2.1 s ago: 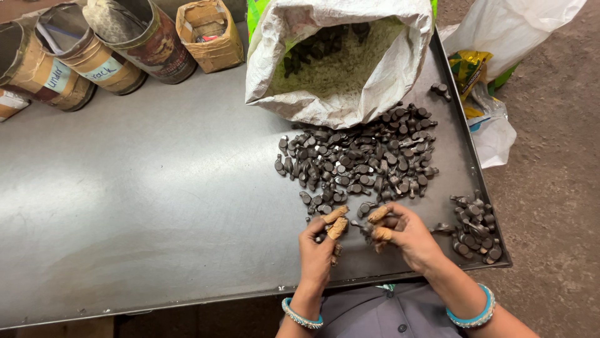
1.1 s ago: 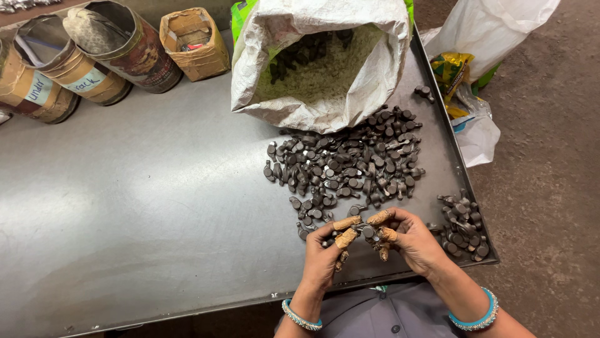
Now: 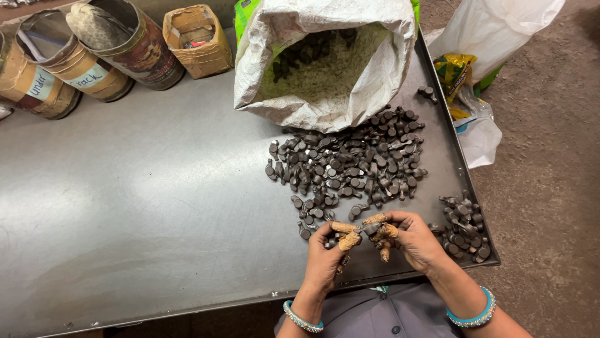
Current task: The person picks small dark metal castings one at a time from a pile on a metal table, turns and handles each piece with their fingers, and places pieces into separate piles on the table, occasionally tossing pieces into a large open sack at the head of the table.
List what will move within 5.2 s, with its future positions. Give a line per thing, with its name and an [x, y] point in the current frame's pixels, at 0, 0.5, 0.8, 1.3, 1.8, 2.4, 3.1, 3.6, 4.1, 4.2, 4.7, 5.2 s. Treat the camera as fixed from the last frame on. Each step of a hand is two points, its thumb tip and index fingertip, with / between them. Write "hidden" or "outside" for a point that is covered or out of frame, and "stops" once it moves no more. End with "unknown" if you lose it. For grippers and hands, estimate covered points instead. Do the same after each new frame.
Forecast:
small dark metal casting: [370, 228] [470, 220] [520, 237] hidden hidden hidden hidden hidden hidden hidden hidden hidden
small dark metal casting: [357, 210] [357, 210] [354, 208] [354, 227] [356, 229] [521, 229] hidden hidden hidden hidden hidden hidden
small dark metal casting: hidden hidden hidden hidden hidden hidden [337, 215] [358, 225] [359, 223] [360, 223] [357, 226] hidden
left hand: [356, 238]/[352, 231] [350, 231]/[341, 211] [347, 222]/[342, 215] [343, 235]/[339, 230] [341, 232]/[339, 229] [324, 203]/[314, 186] [323, 215]/[323, 213] [341, 230]/[341, 224] [341, 225]/[347, 226] [342, 226]/[347, 227] [335, 223]/[345, 229] [297, 227]/[299, 220]
right hand: [384, 226]/[373, 224] [493, 226]/[493, 218] [541, 239]/[558, 235] [388, 228]/[375, 210] [379, 227]/[373, 217] [509, 229]/[505, 213] [449, 219]/[454, 202] [371, 227]/[367, 213] [375, 219]/[365, 217] [375, 221]/[364, 218] [371, 221]/[359, 216] [335, 237]/[339, 204]

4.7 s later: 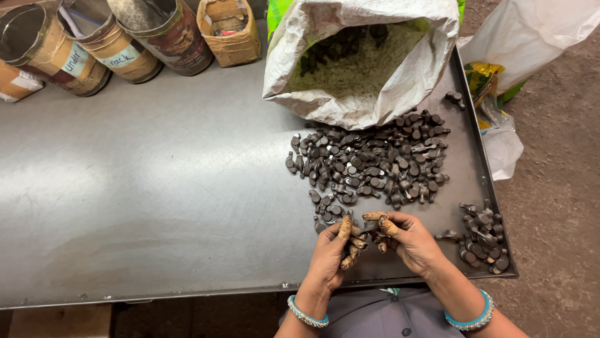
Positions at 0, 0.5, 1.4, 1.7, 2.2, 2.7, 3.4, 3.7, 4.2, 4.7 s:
handful of dark metal castings: hidden [292, 232] [311, 237] [319, 240] [350, 254] [303, 249] [334, 241] [338, 251] [329, 245] [326, 244]
small dark metal casting: hidden [353, 224] [393, 226] [399, 226] [363, 241] hidden hidden hidden hidden hidden
small dark metal casting: hidden hidden hidden hidden hidden [378, 237] [396, 226] [396, 225] hidden hidden
left hand: [346, 223]/[356, 230] [308, 223]/[310, 217] [332, 229]/[329, 222] [338, 233]/[338, 221] [339, 225]/[357, 231] [313, 228]/[315, 217] [354, 239]/[356, 226] [350, 232]/[360, 229] [316, 218]/[341, 225] [316, 221]/[334, 223]
right hand: [383, 224]/[371, 218] [346, 237]/[353, 204] [404, 230]/[394, 215] [409, 229]/[398, 215] [377, 236]/[370, 223] [375, 249]/[377, 228] [406, 222]/[391, 218] [403, 222]/[389, 221] [378, 224]/[369, 209] [383, 231]/[389, 215]

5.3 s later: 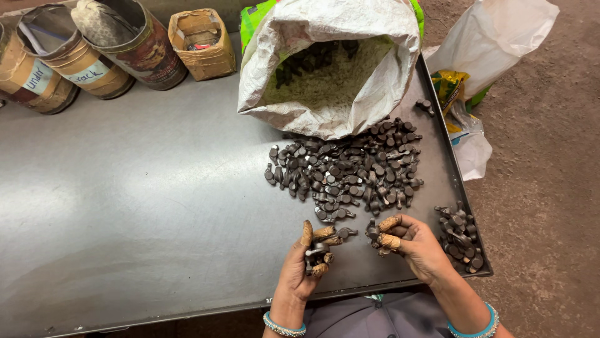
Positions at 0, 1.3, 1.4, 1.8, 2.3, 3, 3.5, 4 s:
handful of dark metal castings: [316, 253] [334, 258] [322, 254] [292, 248] [332, 252] [322, 164] hidden hidden
small dark metal casting: [346, 233] [343, 248] hidden hidden hidden hidden hidden hidden
small dark metal casting: hidden hidden hidden [348, 229] [361, 227] [415, 221] [496, 231] [506, 244]
cluster of dark metal castings: hidden hidden hidden hidden [277, 172] [277, 172] [275, 156] [268, 172]
left hand: [304, 227]/[328, 231] [320, 231]/[340, 233] [304, 229]/[328, 233] [274, 227]/[298, 224] [322, 234]/[336, 232] [295, 143]/[325, 145] [294, 159]/[273, 142] [282, 191]/[265, 153]
right hand: [384, 238]/[384, 228] [360, 238]/[354, 229] [355, 235]/[350, 223] [350, 237]/[345, 226] [374, 224]/[366, 215] [433, 214]/[425, 207] [508, 226]/[506, 217] [505, 231]/[510, 228]

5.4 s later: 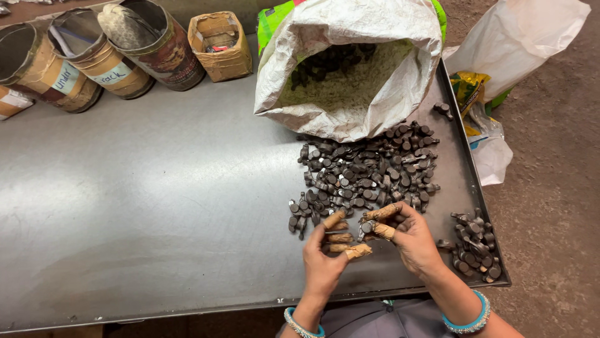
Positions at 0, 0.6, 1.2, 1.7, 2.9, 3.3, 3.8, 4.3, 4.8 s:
handful of dark metal castings: hidden hidden [278, 238] [288, 238] [312, 240] [321, 240] [343, 248] [338, 251] [319, 241]
small dark metal casting: hidden hidden [346, 218] [374, 231] hidden hidden hidden hidden hidden
small dark metal casting: hidden hidden hidden hidden [352, 235] [352, 235] [374, 238] hidden hidden
left hand: [362, 247]/[341, 216] [347, 233]/[351, 233] [303, 231]/[285, 213] [302, 239]/[295, 226] [325, 233]/[323, 216] [337, 233]/[337, 222] [356, 244]/[355, 242] [331, 226]/[346, 233] [338, 234]/[337, 219]
right hand: [379, 227]/[379, 215] [378, 231]/[373, 224] [340, 238]/[336, 221] [380, 221]/[375, 217] [376, 237]/[363, 226] [380, 239]/[371, 223] [385, 241]/[386, 226] [364, 247]/[359, 228] [373, 241]/[370, 224]

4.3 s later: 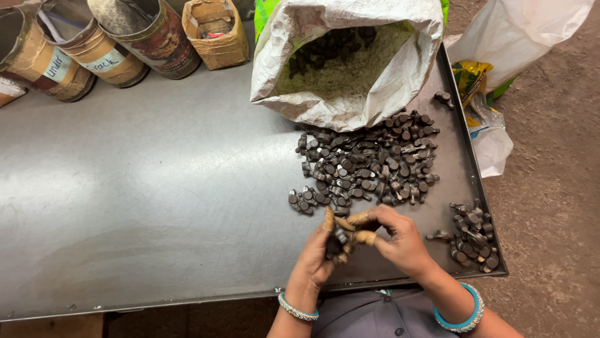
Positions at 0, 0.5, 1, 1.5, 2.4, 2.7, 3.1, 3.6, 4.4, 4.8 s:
handful of dark metal castings: [337, 241] [317, 231] [333, 234] [322, 229] [280, 214] [292, 220] [322, 229] [318, 236] [316, 242] [336, 240]
small dark metal casting: hidden [362, 227] [399, 224] [413, 232] hidden hidden hidden hidden hidden hidden
small dark metal casting: hidden hidden hidden hidden [351, 219] [355, 216] [375, 220] [370, 223] [364, 217] hidden
small dark metal casting: hidden hidden hidden hidden hidden [315, 223] [349, 217] [350, 218] [337, 230] hidden
left hand: [330, 217]/[345, 224] [336, 224]/[335, 210] [351, 233]/[351, 221] [340, 227]/[340, 215] [299, 205]/[288, 191] [308, 212]/[301, 206] [340, 225]/[337, 215] [325, 222]/[329, 219] [314, 224]/[318, 219] [320, 218]/[336, 220]
right hand: [362, 238]/[357, 219] [371, 232]/[369, 215] [409, 222]/[390, 214] [424, 232]/[409, 221] [384, 230]/[390, 210] [356, 225]/[355, 204] [379, 229]/[376, 209] [365, 225]/[361, 218] [368, 219]/[367, 206] [358, 225]/[352, 218]

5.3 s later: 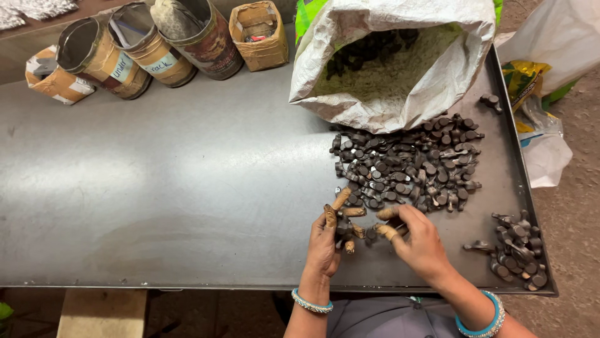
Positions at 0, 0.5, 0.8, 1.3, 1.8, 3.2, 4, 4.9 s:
handful of dark metal castings: [344, 230] [352, 229] [353, 227] [363, 127] hidden hidden hidden hidden
small dark metal casting: hidden hidden hidden hidden [385, 229] [330, 215] [341, 229] [354, 242]
small dark metal casting: hidden hidden hidden hidden hidden [368, 199] [384, 234] [384, 236]
left hand: [333, 214]/[344, 210] [341, 217]/[350, 207] [337, 208]/[355, 202] [337, 95]/[370, 94] [375, 164]/[369, 149] [351, 207]/[345, 197] [369, 226]/[362, 213] [354, 216]/[365, 223]
right hand: [383, 229]/[383, 214] [366, 247]/[370, 229] [373, 242]/[376, 222] [373, 253]/[354, 239] [390, 232]/[391, 221] [376, 211]/[374, 190] [410, 237]/[409, 225] [393, 240]/[392, 219]

